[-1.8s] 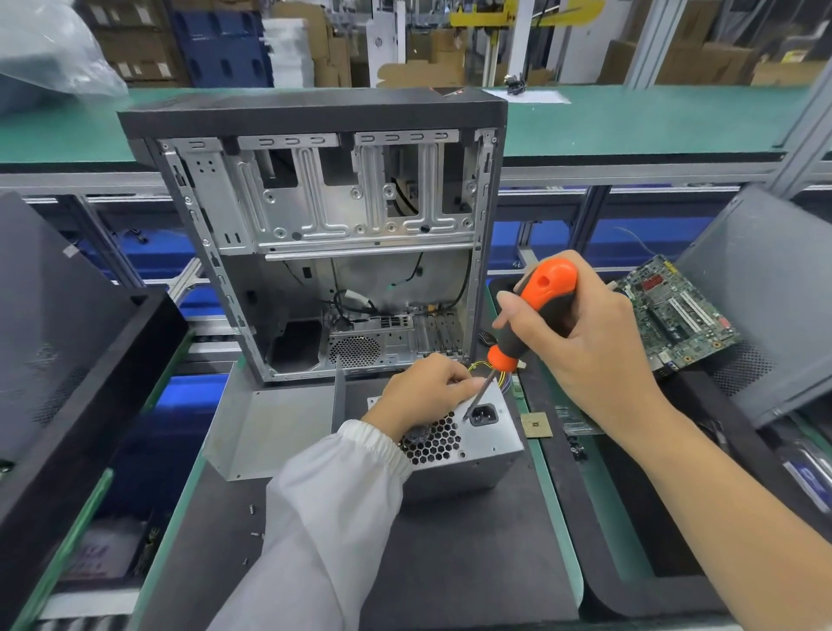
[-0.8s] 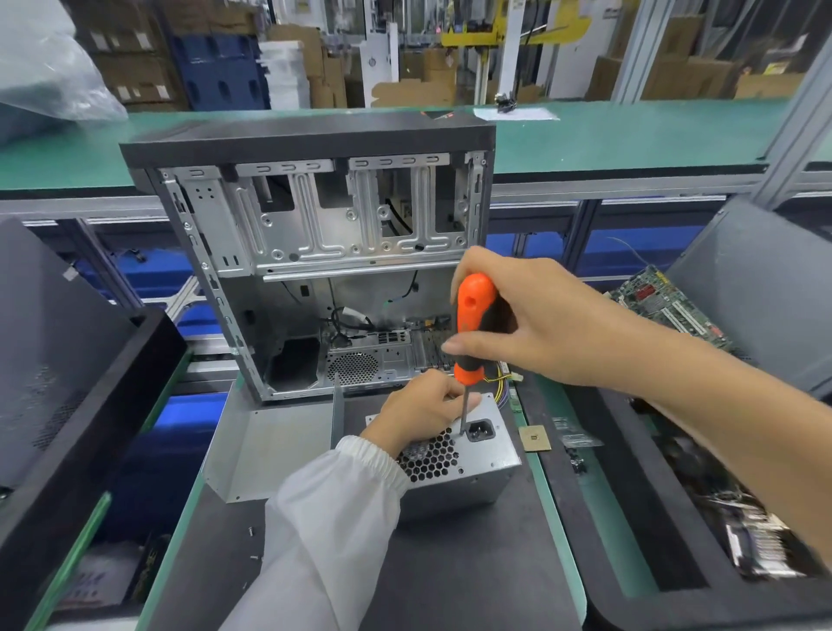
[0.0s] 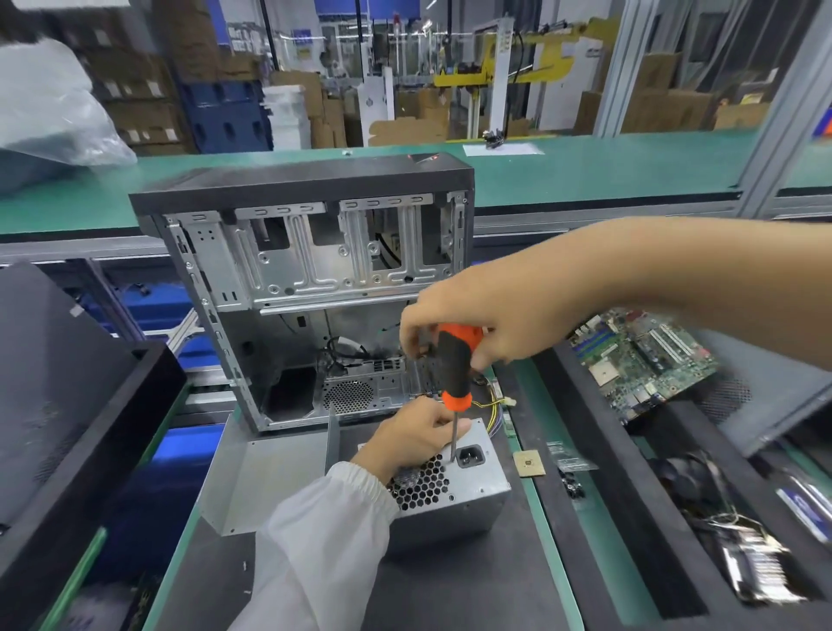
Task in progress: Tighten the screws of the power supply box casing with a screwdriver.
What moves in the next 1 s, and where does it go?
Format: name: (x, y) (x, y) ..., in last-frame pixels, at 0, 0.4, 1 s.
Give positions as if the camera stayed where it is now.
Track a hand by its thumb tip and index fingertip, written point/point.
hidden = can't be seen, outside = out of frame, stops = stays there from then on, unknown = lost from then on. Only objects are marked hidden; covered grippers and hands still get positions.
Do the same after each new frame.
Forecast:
right hand: (466, 365)/(417, 357) (395, 328)/(460, 324) (415, 328)/(429, 325)

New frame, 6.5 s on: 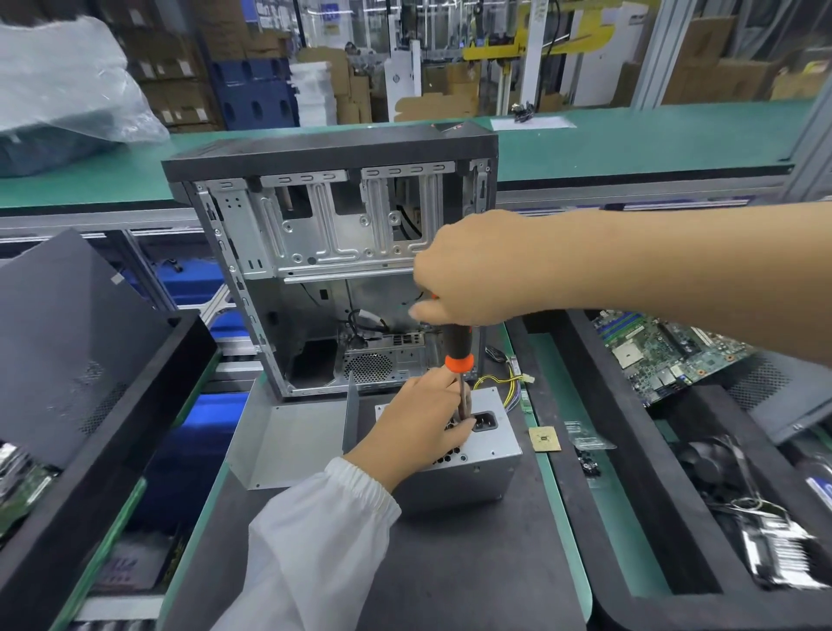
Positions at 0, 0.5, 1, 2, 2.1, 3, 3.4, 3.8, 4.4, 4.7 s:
orange and black screwdriver: hidden hidden (468, 345) (480, 341) (477, 343) (492, 324) (488, 320) (397, 324) (343, 360) (402, 353)
left hand: (476, 413)/(467, 410) (475, 409)/(468, 403) (476, 415)/(467, 411) (479, 406)/(466, 405) (481, 405)/(468, 404) (454, 434)/(449, 427) (440, 376)/(427, 393) (305, 483)/(302, 487) (269, 504)/(279, 505) (337, 401)/(354, 417)

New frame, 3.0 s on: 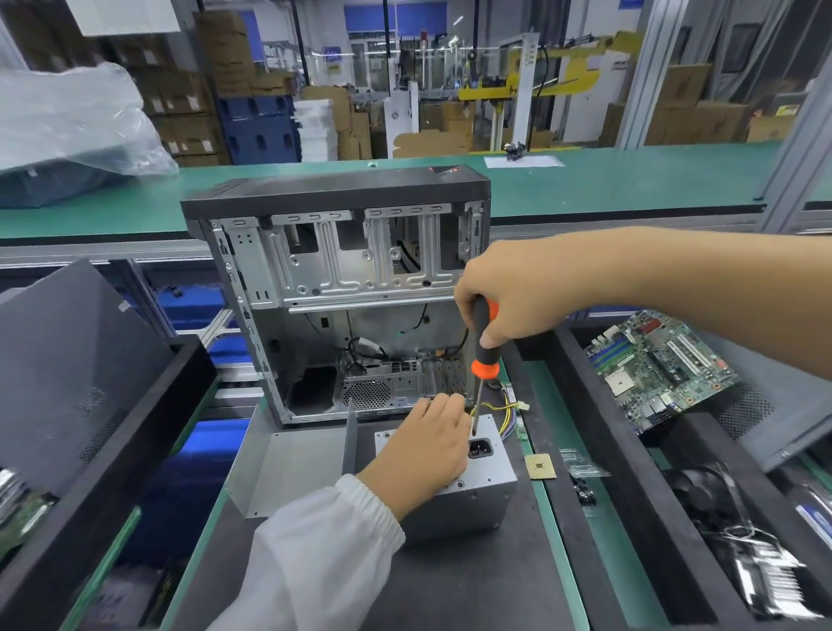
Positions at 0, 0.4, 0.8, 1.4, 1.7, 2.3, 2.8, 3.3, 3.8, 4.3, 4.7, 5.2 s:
orange and black screwdriver: (486, 355) (483, 352) (398, 355) (347, 388) (403, 382) (540, 373) (543, 374) (548, 376) (548, 378) (508, 367) (501, 355) (503, 353)
left hand: (451, 461)/(447, 454) (437, 403)/(426, 420) (305, 511)/(301, 514) (267, 532)/(277, 533) (339, 428)/(355, 444) (521, 473)/(500, 412) (521, 470)/(503, 427) (522, 474)/(501, 425) (522, 475)/(500, 428) (525, 478)/(500, 434) (492, 448)/(501, 425) (495, 404)/(507, 405)
right hand: (470, 341)/(470, 330) (456, 336)/(495, 317) (375, 347)/(399, 325) (335, 364)/(368, 359) (390, 339)/(424, 357) (526, 337)/(560, 351) (532, 338)/(560, 350) (540, 340)/(571, 354) (541, 340)/(572, 352) (473, 351)/(513, 333) (496, 344)/(481, 334) (453, 343)/(497, 318)

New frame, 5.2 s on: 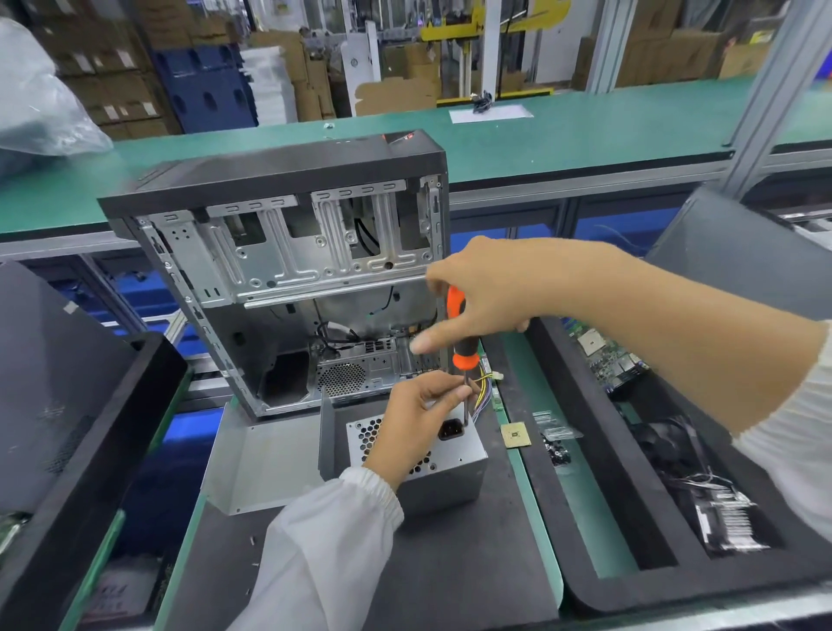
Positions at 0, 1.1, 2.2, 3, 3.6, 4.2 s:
left hand: (464, 389)/(476, 388) (475, 379)/(492, 378) (481, 373)/(494, 384) (487, 373)/(497, 389) stops
right hand: (410, 343)/(457, 307) (458, 354)/(439, 321) (460, 317)/(463, 311) (444, 331)/(481, 315) (448, 363)/(456, 305) (454, 328)/(484, 311)

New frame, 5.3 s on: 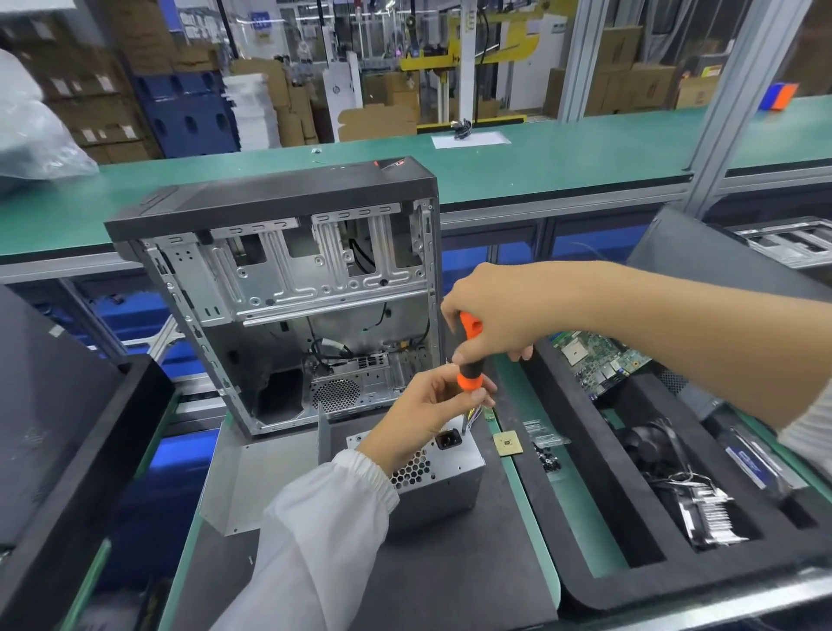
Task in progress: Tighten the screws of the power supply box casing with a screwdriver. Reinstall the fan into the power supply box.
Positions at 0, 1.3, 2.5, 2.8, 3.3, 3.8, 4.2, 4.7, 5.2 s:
orange and black screwdriver: (471, 367) (518, 419) (507, 430) (505, 427) (493, 403) (477, 407) (477, 411) (480, 423) (500, 445)
left hand: (483, 390)/(491, 390) (472, 441)/(469, 420) (469, 436)/(465, 432) (474, 422)/(463, 422) (339, 437)/(331, 429) (249, 565)/(245, 553) (250, 577)/(252, 559) (375, 484)/(373, 501) (389, 514)/(384, 487)
right hand: (450, 354)/(465, 335) (494, 421)/(497, 419) (478, 431)/(481, 425) (475, 430)/(477, 426) (474, 431)/(474, 424) (457, 432)/(466, 421) (459, 432)/(466, 423) (463, 449)/(467, 431) (481, 488)/(480, 448)

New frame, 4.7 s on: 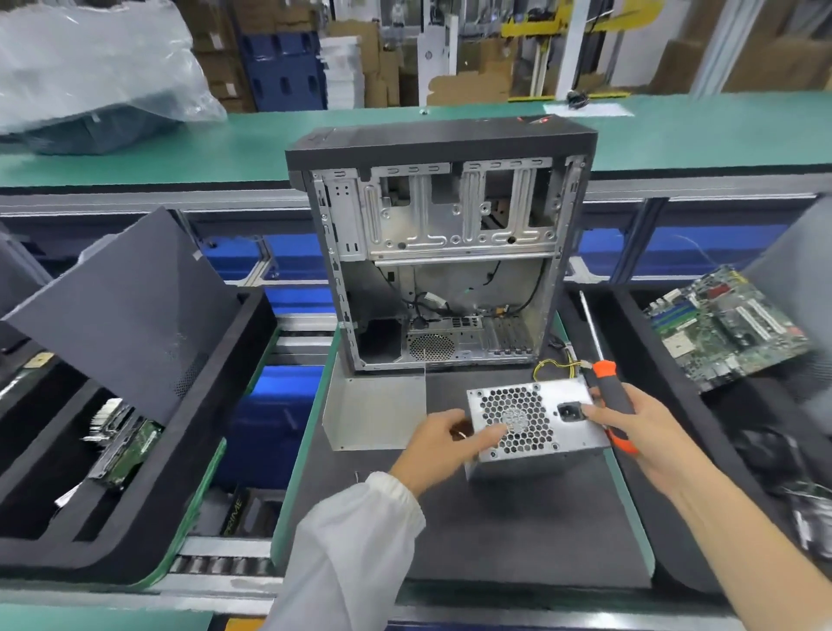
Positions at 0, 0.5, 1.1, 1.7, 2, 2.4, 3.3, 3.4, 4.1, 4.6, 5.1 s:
orange and black screwdriver: (610, 386) (656, 413) (664, 488) (674, 466) (630, 454) (601, 451) (632, 476) stops
grey metal power supply box: (536, 429) (542, 427) (534, 458) (525, 463) (525, 462) (512, 450) (504, 457) (503, 456) (524, 460) stops
black cooling fan: hidden hidden (525, 482) (525, 482) (525, 482) (525, 482) (493, 466) (494, 460) (552, 394) stops
left hand: (497, 425)/(490, 440) (507, 454)/(504, 429) (499, 467)/(488, 480) (526, 489)/(507, 494) (529, 492)/(513, 491) (501, 463)/(490, 465) (462, 446)/(473, 447) (462, 445)/(474, 445) (548, 397)/(543, 383) stops
right hand: (580, 410)/(583, 395) (602, 448)/(606, 411) (593, 516)/(604, 503) (608, 492)/(614, 486) (597, 481)/(602, 478) (570, 472)/(579, 459) (488, 447)/(493, 453) (488, 433)/(493, 445) (593, 394)/(583, 400) (559, 479)/(558, 471) (553, 473)/(552, 473)

